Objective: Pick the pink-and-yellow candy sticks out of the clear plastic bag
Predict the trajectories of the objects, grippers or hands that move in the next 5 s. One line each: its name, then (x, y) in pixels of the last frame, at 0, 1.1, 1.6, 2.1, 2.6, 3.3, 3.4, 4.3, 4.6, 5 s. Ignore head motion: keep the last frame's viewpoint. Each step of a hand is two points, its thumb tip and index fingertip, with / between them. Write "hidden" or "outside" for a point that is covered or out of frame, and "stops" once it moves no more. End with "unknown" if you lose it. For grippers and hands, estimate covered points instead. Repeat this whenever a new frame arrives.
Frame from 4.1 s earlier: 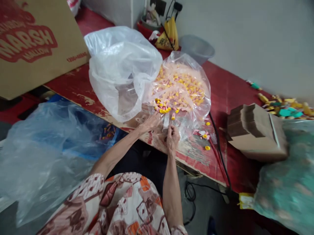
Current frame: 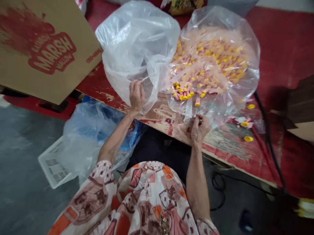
pink-and-yellow candy stick: hidden hidden (212, 110) (201, 115) (246, 102) (225, 103) (227, 102) (203, 107) stops
small clear plastic tube: hidden (147, 107) (170, 111) (170, 108) stops
left hand: (141, 87)/(141, 82) (150, 104)/(148, 98) (172, 112)/(173, 108) (171, 110)/(171, 107) stops

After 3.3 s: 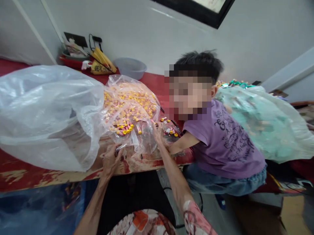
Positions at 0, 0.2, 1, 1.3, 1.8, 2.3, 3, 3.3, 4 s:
pink-and-yellow candy stick: (156, 125) (156, 125) (146, 133) (146, 134) (146, 134) (142, 141) (131, 150) (131, 149) hidden
left hand: (121, 148)/(121, 145) (120, 148)/(120, 144) (120, 147)/(121, 144) (120, 148)/(121, 144) (120, 148)/(121, 144) (120, 147)/(120, 144) (123, 150)/(122, 147) (128, 148)/(125, 145) (133, 149)/(133, 149)
right hand: (153, 121)/(153, 124) (153, 123)/(153, 124) (142, 130)/(143, 134) (142, 130)/(143, 135) (142, 130)/(143, 135) (139, 137)/(141, 141) (128, 149)/(129, 153) (130, 149)/(127, 150) (149, 147)/(145, 145)

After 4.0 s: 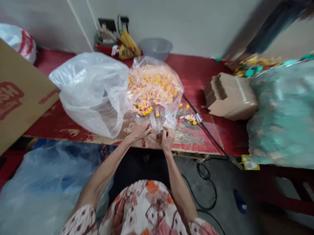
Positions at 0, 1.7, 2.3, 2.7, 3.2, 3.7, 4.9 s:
left hand: (149, 130)/(148, 130) (143, 129)/(146, 129) (148, 128)/(149, 128) (145, 125)/(146, 126) (150, 125)/(151, 126) (149, 127)/(149, 127) (149, 127)/(151, 124)
right hand: (163, 131)/(160, 129) (162, 128)/(156, 130) (162, 130)/(159, 130) (162, 129)/(158, 130) (162, 130)/(158, 131) (161, 129)/(156, 129) (163, 126)/(160, 123)

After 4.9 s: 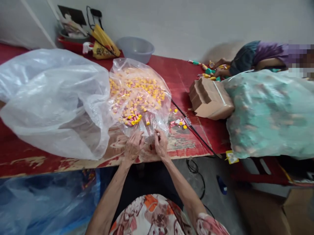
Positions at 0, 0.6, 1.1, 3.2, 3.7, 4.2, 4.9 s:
pink-and-yellow candy stick: hidden hidden (151, 117) (160, 131) (159, 133) (159, 135) (156, 136)
right hand: (156, 132)/(153, 129) (153, 114)/(150, 110) (151, 118)/(150, 117) (157, 132)/(155, 132) unknown

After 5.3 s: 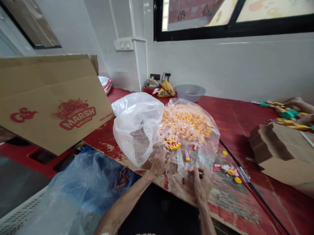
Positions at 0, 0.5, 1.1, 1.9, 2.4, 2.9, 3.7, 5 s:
pink-and-yellow candy stick: hidden hidden hidden (168, 164) (171, 166) (174, 167) (178, 168) hidden
right hand: (196, 165)/(194, 171) (198, 164)/(194, 171) (194, 164)/(191, 165) (192, 162)/(191, 162) (193, 161)/(191, 164) (197, 164)/(194, 167) (196, 170)/(192, 170) (193, 171)/(190, 170)

